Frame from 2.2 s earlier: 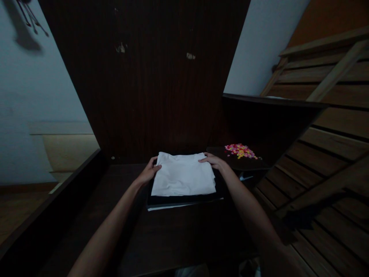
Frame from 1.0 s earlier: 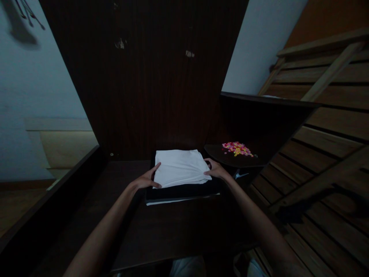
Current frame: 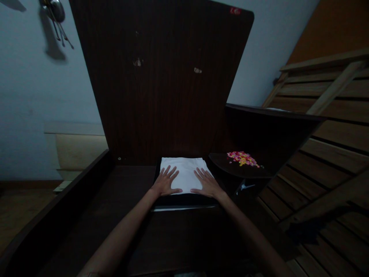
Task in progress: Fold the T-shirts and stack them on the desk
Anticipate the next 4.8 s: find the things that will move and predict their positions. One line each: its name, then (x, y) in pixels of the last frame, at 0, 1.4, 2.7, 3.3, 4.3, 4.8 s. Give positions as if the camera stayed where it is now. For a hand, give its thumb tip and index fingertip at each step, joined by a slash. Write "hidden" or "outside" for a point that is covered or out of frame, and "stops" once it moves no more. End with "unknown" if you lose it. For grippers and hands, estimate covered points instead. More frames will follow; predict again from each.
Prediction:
left hand: (181, 193)/(180, 172) (154, 243)/(164, 222) stops
right hand: (191, 191)/(193, 172) (173, 245)/(167, 225) (173, 245)/(168, 224) (174, 245)/(168, 224) (174, 245)/(168, 223) (177, 242)/(169, 224)

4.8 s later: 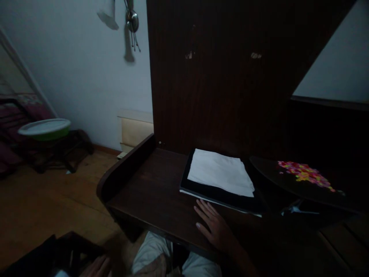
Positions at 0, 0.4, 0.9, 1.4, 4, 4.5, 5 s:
right hand: (198, 225)/(193, 208) (200, 226)/(195, 208) (203, 225)/(196, 209) (204, 226)/(196, 211) (146, 268)/(139, 268) outside (94, 259)/(94, 265)

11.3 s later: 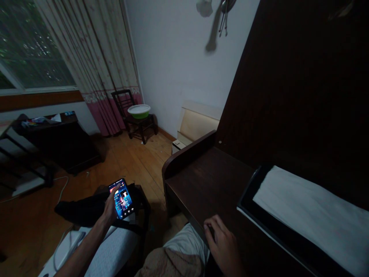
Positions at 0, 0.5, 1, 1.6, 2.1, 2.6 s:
left hand: (123, 188)/(126, 190) (116, 189)/(120, 190) (120, 188)/(123, 188) (117, 192)/(119, 189) (115, 194)/(118, 189) (119, 195)/(122, 192)

